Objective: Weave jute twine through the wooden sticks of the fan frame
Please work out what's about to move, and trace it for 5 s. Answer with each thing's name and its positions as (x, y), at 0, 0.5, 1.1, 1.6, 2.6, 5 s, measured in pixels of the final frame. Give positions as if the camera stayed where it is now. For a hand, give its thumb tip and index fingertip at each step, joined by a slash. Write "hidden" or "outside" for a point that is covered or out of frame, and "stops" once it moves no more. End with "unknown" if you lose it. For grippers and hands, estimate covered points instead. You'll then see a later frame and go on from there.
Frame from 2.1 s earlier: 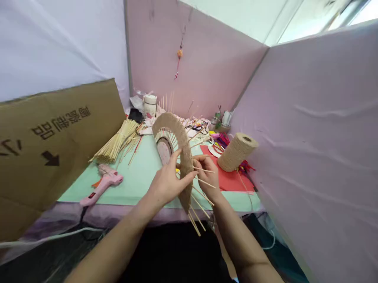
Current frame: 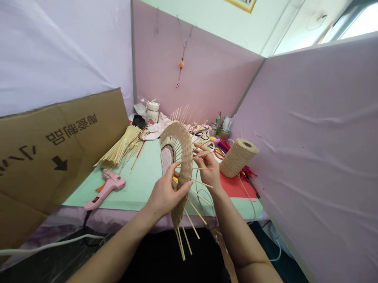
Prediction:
woven fan frame with wooden sticks: (182, 154) (182, 163) (182, 163) (180, 161) (181, 163) (182, 165)
strand of jute twine: (196, 149) (194, 153) (194, 155) (209, 140) (191, 139) (196, 129)
left hand: (189, 181)/(182, 163) (186, 156)/(182, 144) (191, 161)/(182, 143) (190, 161)/(180, 144) (187, 152)/(181, 144) (192, 150)/(183, 142)
right hand: (195, 157)/(195, 160) (194, 156)/(194, 159) (194, 156)/(193, 160) (213, 143)/(209, 142) (186, 141)/(184, 143) (195, 129)/(194, 131)

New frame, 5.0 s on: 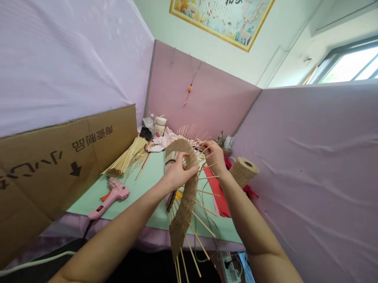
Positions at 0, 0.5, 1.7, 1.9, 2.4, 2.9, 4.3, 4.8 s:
strand of jute twine: (202, 146) (195, 146) (192, 142) (193, 142) (193, 142) (193, 143) hidden (192, 143)
left hand: (198, 166)/(190, 157) (195, 164)/(188, 156) (184, 151)/(189, 145) (185, 151)/(189, 145) (189, 150)/(190, 145) (193, 150)/(189, 147) (187, 149)/(190, 142) (183, 142)/(188, 136)
right hand: (201, 146)/(200, 148) (189, 146)/(190, 148) (192, 141)/(192, 145) (193, 141)/(193, 145) (191, 142)/(191, 144) (192, 141)/(193, 142) unknown

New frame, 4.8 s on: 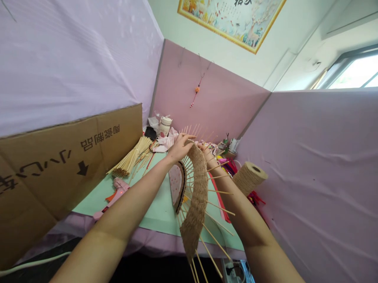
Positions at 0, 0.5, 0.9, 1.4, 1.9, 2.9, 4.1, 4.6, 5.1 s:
woven fan frame with wooden sticks: (194, 179) (194, 180) (194, 179) (194, 179) (194, 178) (188, 178) (183, 177) (192, 173) (185, 162)
strand of jute twine: (199, 145) (201, 143) (201, 141) (201, 141) (206, 122) (196, 143) (197, 148) hidden hidden
left hand: (190, 143)/(195, 138) (192, 145)/(199, 144) (192, 144)/(199, 144) (194, 145)/(198, 146) (193, 145)/(198, 146) (186, 148)/(195, 145) (174, 171)/(184, 151) (179, 217)/(182, 186) (173, 189)/(171, 172)
right hand: (190, 146)/(190, 149) (195, 143)/(194, 147) (197, 141)/(197, 146) (198, 140)/(198, 144) (206, 120)/(204, 122) (191, 143)/(193, 146) stops

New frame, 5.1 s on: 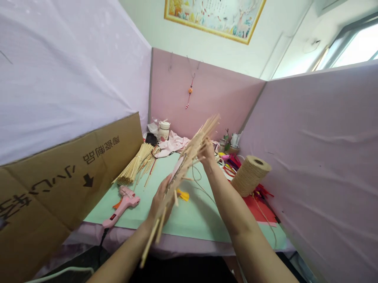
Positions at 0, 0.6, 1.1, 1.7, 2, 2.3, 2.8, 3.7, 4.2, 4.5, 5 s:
woven fan frame with wooden sticks: (184, 164) (171, 123) (189, 133) (193, 141) (194, 143) (195, 142) (203, 151) (197, 160) (195, 164) stops
strand of jute twine: hidden (218, 130) (298, 231) (235, 162) (238, 164) (245, 186) (233, 200) (216, 198) (217, 200) (219, 200) (229, 204)
left hand: (175, 191)/(172, 175) (172, 149)/(168, 146) (176, 151)/(174, 150) (177, 157)/(177, 155) (180, 159)/(179, 157) (180, 159)/(180, 156) (183, 163)/(183, 162) (179, 170)/(177, 166) (188, 144)/(189, 132) (190, 142)/(195, 127) (202, 146)/(206, 146)

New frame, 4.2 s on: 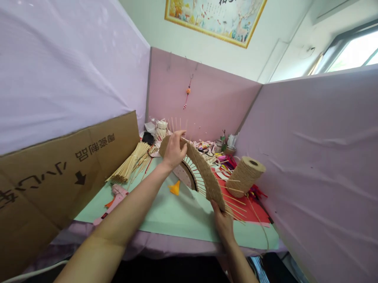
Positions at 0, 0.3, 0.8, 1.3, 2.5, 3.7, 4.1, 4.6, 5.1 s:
woven fan frame with wooden sticks: (191, 164) (192, 163) (191, 162) (190, 160) (190, 160) (192, 159) (192, 159) (192, 159) (196, 158)
strand of jute twine: (211, 200) (213, 200) (223, 204) (208, 176) (216, 169) (242, 166) (242, 166) (217, 176) (219, 176)
left hand: (184, 144)/(185, 131) (186, 141)/(191, 127) (198, 146)/(202, 146) (201, 147)/(201, 150) (202, 147)/(202, 149) (212, 155)/(213, 153) (212, 154)/(213, 152) (210, 159)/(217, 152) (219, 162)/(221, 160)
right hand: (213, 199)/(210, 198) (214, 199)/(212, 197) (227, 204)/(229, 211) (208, 179)/(210, 173) (218, 171)/(215, 174) (244, 166)/(239, 167) (244, 168)/(239, 166) (218, 182)/(214, 175) (220, 182)/(216, 175)

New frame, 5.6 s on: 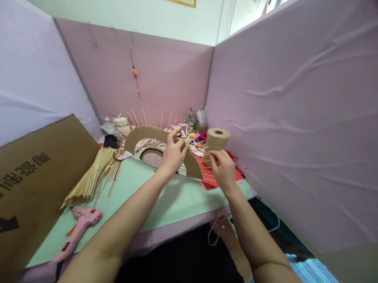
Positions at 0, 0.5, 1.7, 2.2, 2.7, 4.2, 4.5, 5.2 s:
woven fan frame with wooden sticks: (162, 149) (162, 148) (163, 148) (162, 148) (162, 148) (155, 145) (156, 144) (158, 143)
strand of jute twine: (209, 153) (205, 158) (196, 167) (217, 162) (216, 163) (193, 170) (192, 171) (210, 168)
left hand: (188, 146)/(186, 146) (187, 145)/(185, 144) (192, 153)/(192, 147) (192, 153)/(192, 148) (192, 152)/(192, 148) (187, 160)/(195, 154) (189, 159)/(189, 160) (188, 160)/(189, 160)
right hand: (210, 154)/(206, 153) (208, 160)/(205, 163) (199, 173)/(195, 170) (219, 163)/(216, 165) (218, 164)/(215, 164) (192, 174)/(189, 171) (194, 176)/(190, 173) (211, 170)/(209, 172)

